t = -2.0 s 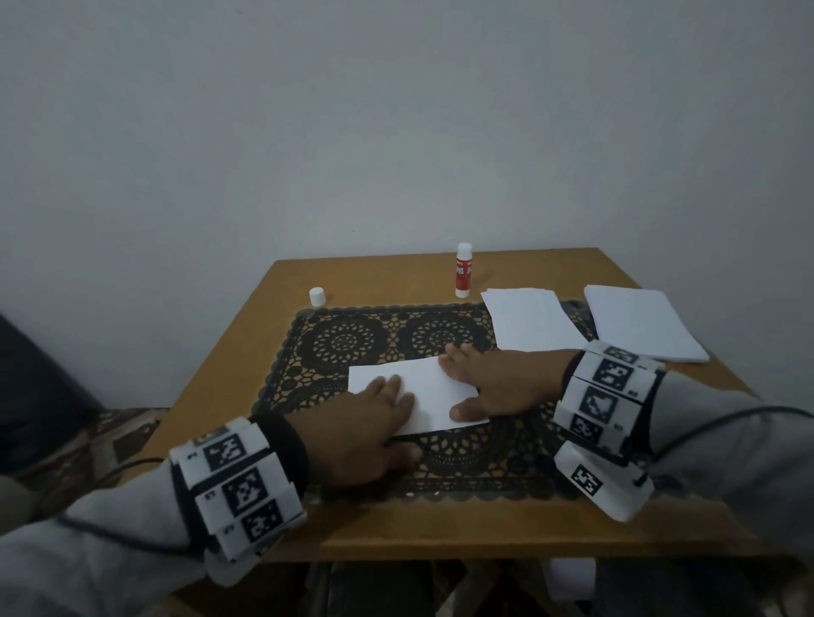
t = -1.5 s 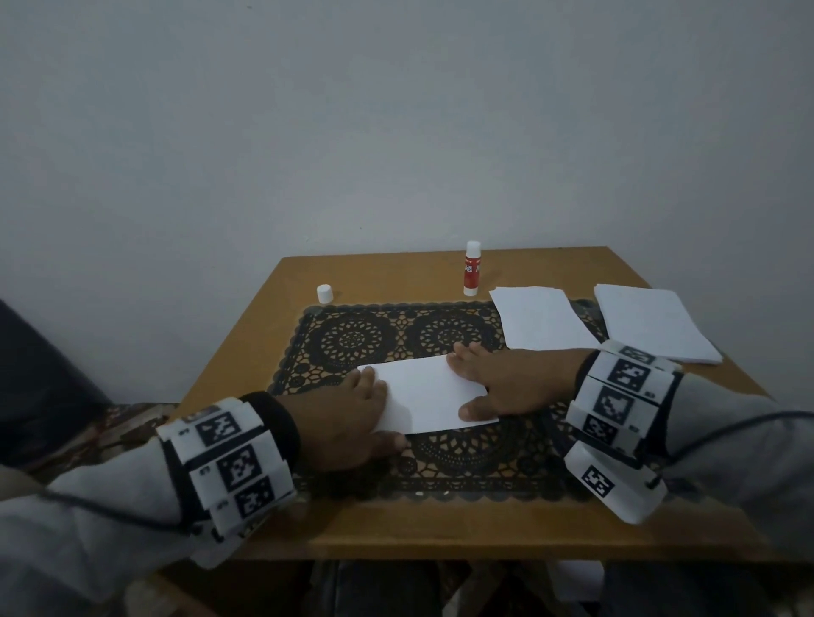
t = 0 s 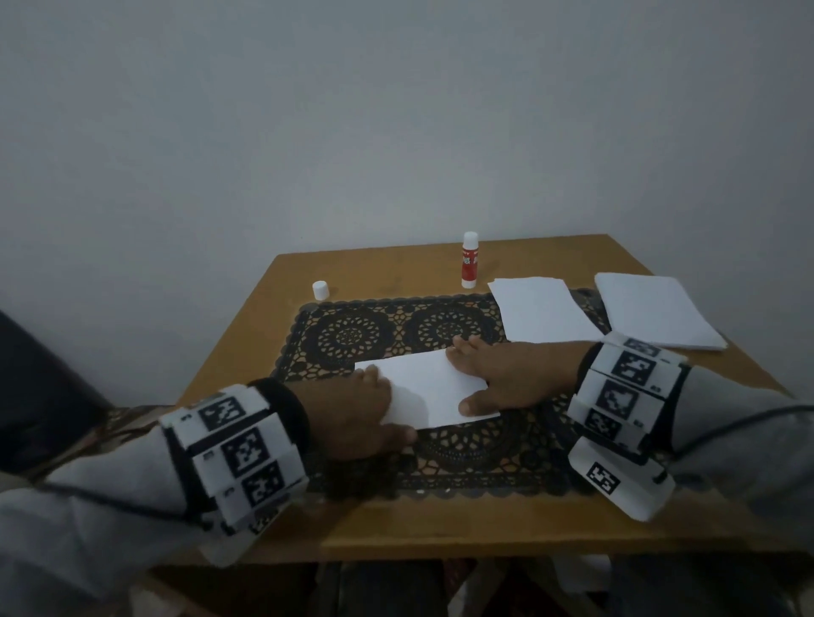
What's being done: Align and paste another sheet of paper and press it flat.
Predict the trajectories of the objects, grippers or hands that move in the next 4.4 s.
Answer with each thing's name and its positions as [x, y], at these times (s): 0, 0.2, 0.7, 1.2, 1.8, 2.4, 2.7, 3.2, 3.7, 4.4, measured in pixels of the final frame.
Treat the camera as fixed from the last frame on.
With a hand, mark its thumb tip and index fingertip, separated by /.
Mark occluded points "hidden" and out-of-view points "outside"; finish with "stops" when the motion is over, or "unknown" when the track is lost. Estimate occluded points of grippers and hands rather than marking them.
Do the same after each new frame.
white glued paper sheet: [422, 389] [422, 389] [421, 391] [419, 389] [405, 366] [333, 327] stops
left hand: [417, 435]/[392, 373] [427, 441]/[410, 385] [395, 393]/[384, 356] [381, 362]/[377, 355] [359, 331]/[359, 322] [279, 330]/[277, 310] [287, 327]/[288, 322] [303, 337]/[302, 335] [524, 317]/[525, 310] [560, 340]/[563, 333]
right hand: [458, 402]/[449, 343] [459, 401]/[450, 342] [458, 402]/[449, 342] [460, 403]/[449, 341] [450, 350]/[458, 316] [384, 327]/[388, 334] [383, 326]/[391, 333] [407, 307]/[419, 324] [585, 274]/[604, 283] [587, 283]/[607, 296]

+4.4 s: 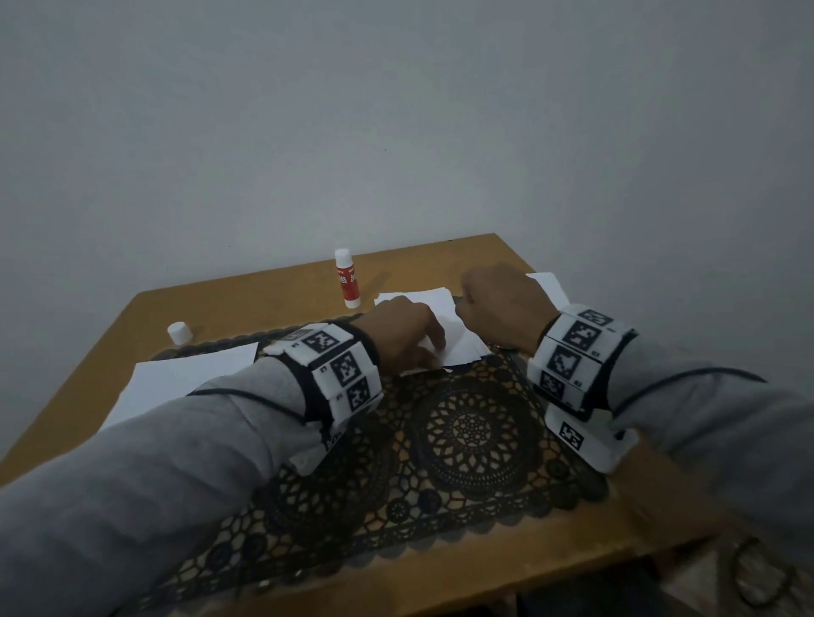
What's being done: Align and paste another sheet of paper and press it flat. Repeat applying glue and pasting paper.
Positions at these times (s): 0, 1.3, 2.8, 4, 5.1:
white paper sheet: [439, 328] [333, 460] [337, 455] stops
red and white glue stick: [347, 277] [347, 277] [259, 397] [382, 386] [376, 446]
left hand: [438, 357]/[443, 347] [233, 440]/[255, 452] [299, 537]/[311, 448] [289, 498]/[338, 423] [296, 492]/[352, 414]
right hand: [461, 292]/[479, 304] [385, 275]/[393, 266] [240, 404]/[259, 404] [365, 387]/[390, 390] [353, 452]/[370, 459]

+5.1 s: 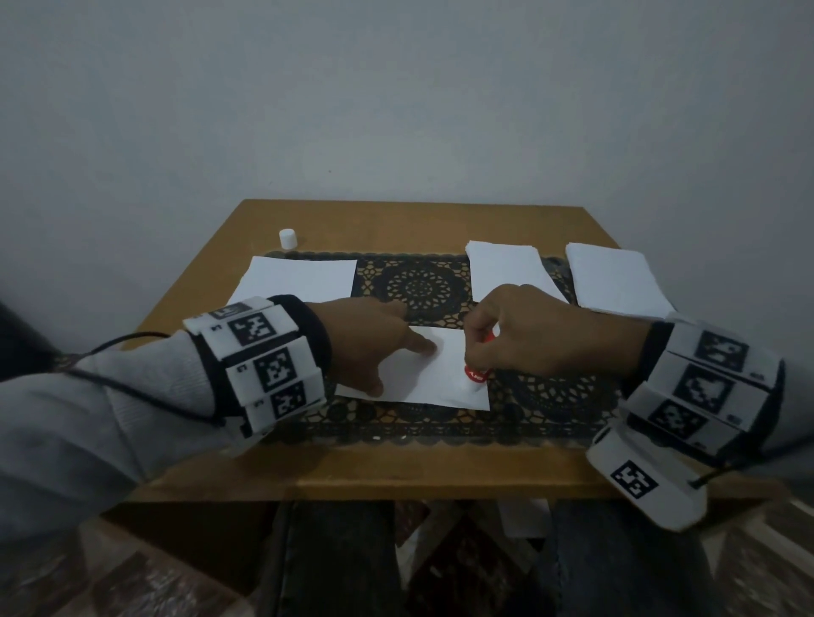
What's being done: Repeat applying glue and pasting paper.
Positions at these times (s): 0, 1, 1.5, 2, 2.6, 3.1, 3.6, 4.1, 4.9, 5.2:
white paper sheet: [420, 368] [417, 365] [406, 349] [422, 352] [418, 355] [416, 355] [416, 341] [402, 355] [416, 351] [415, 350]
red and white glue stick: [481, 356] [500, 342] [496, 329] [476, 314] [447, 292] [455, 326] [469, 364] [494, 322] [460, 300] [467, 314]
left hand: [396, 382]/[448, 332] [411, 379]/[415, 326] [396, 333]/[442, 313] [400, 330]/[402, 332] [405, 354]/[413, 318] [406, 354]/[413, 314] [419, 297]/[437, 279] [367, 316]/[410, 323] [385, 354]/[405, 326] [398, 361]/[407, 329]
right hand: [459, 357]/[471, 367] [490, 320]/[488, 338] [492, 301]/[489, 320] [468, 289]/[471, 308] [435, 285]/[447, 294] [439, 319]/[453, 330] [448, 366]/[459, 373] [478, 300]/[489, 325] [446, 293]/[459, 307] [453, 306]/[468, 316]

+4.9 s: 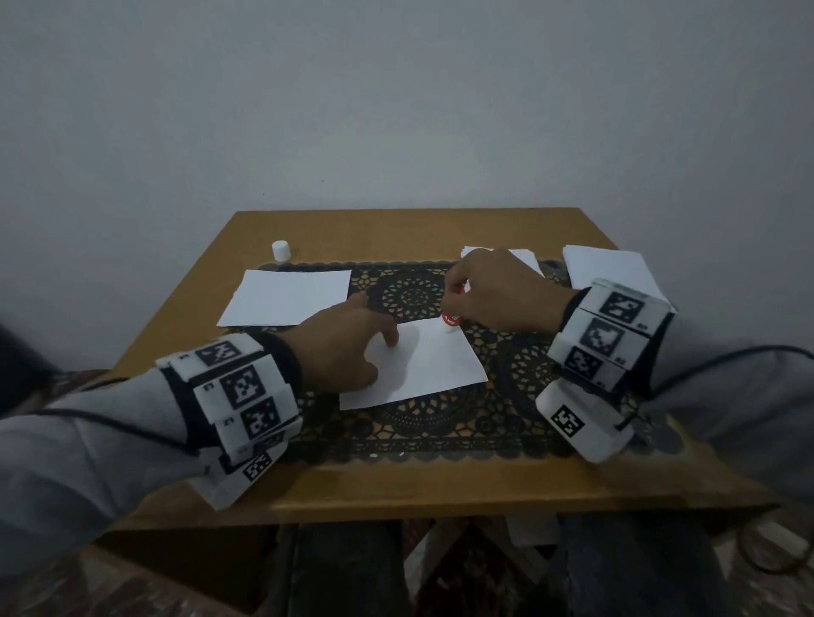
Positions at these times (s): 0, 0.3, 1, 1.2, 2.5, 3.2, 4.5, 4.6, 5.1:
white paper sheet: [412, 363] [411, 363] [411, 358] [405, 357] [395, 345] [427, 367] [425, 368] stops
white paper sheet: [610, 271] [610, 271] [610, 271] [610, 271] [610, 271] [624, 278] [624, 277] [623, 276] [627, 281]
red and white glue stick: [455, 309] [463, 323] [510, 298] [493, 249] [429, 226] stops
left hand: [381, 368]/[400, 337] [394, 374]/[402, 341] [393, 367]/[421, 347] stops
right hand: [441, 302]/[454, 316] [448, 316]/[464, 325] [510, 297]/[504, 310] [483, 250]/[486, 263] [492, 235]/[495, 222] [601, 316]/[593, 291] [608, 298]/[615, 310] [606, 300]/[615, 310] [613, 305]/[631, 307]

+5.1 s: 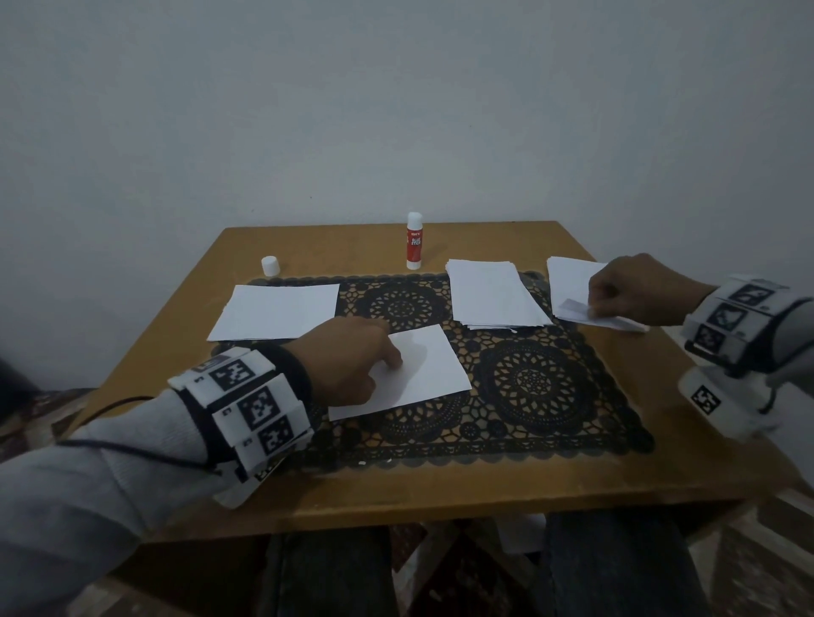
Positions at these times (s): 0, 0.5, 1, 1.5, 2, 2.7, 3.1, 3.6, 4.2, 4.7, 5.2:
white paper sheet: [401, 370] [396, 373] [388, 389] [388, 389] [388, 389] [388, 389] [388, 389] hidden hidden hidden hidden
white paper sheet: [589, 291] [594, 291] [450, 257] [402, 318] [388, 354] [387, 363] stops
left hand: [380, 372]/[411, 355] [384, 377]/[411, 353] [371, 314]/[374, 283] [349, 317]/[328, 321] [342, 342]/[307, 364] [345, 356]/[305, 369] [345, 358]/[305, 369] [347, 364]/[311, 372] [346, 366]/[317, 373] [351, 365]/[329, 326] [364, 394]/[364, 340]
right hand: [589, 313]/[605, 314] [596, 276]/[602, 282] [511, 205]/[526, 216] [458, 281]/[465, 293] [436, 320]/[448, 334] [434, 330]/[452, 343] [435, 331]/[453, 344] [434, 334]/[452, 344] [433, 338]/[452, 345] [432, 339]/[452, 342] [388, 441]/[383, 369]

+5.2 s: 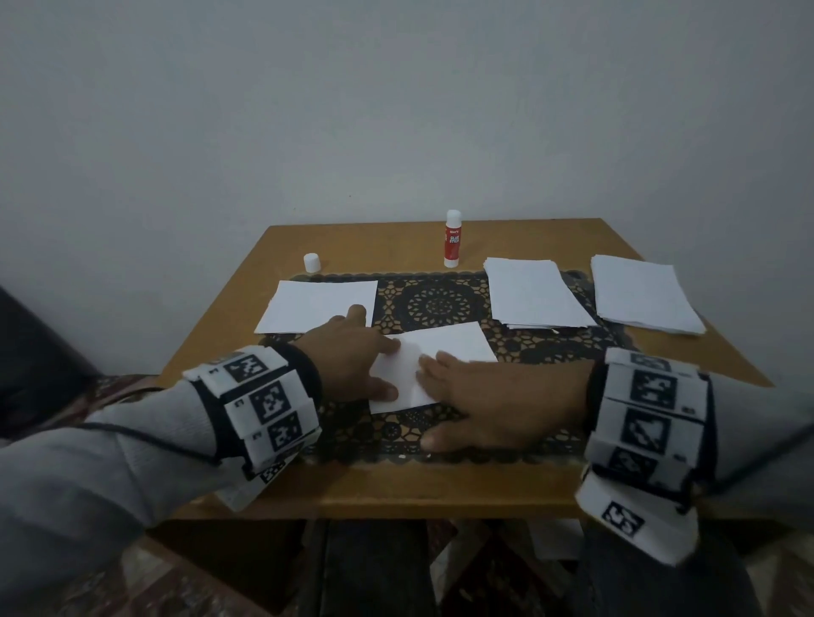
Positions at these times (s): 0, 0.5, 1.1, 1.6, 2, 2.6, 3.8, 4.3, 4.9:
left hand: [404, 390]/[403, 337] [403, 387]/[402, 341] [400, 392]/[405, 340] [419, 401]/[429, 358] [424, 436]/[418, 373] [406, 422]/[401, 359] [400, 393]/[389, 348] [395, 394]/[389, 347] [393, 401]/[387, 345]
right hand: [428, 437]/[422, 366] [412, 408]/[423, 338] [443, 379]/[439, 327] [446, 384]/[437, 326] [446, 384]/[438, 327] [443, 388]/[436, 331] stops

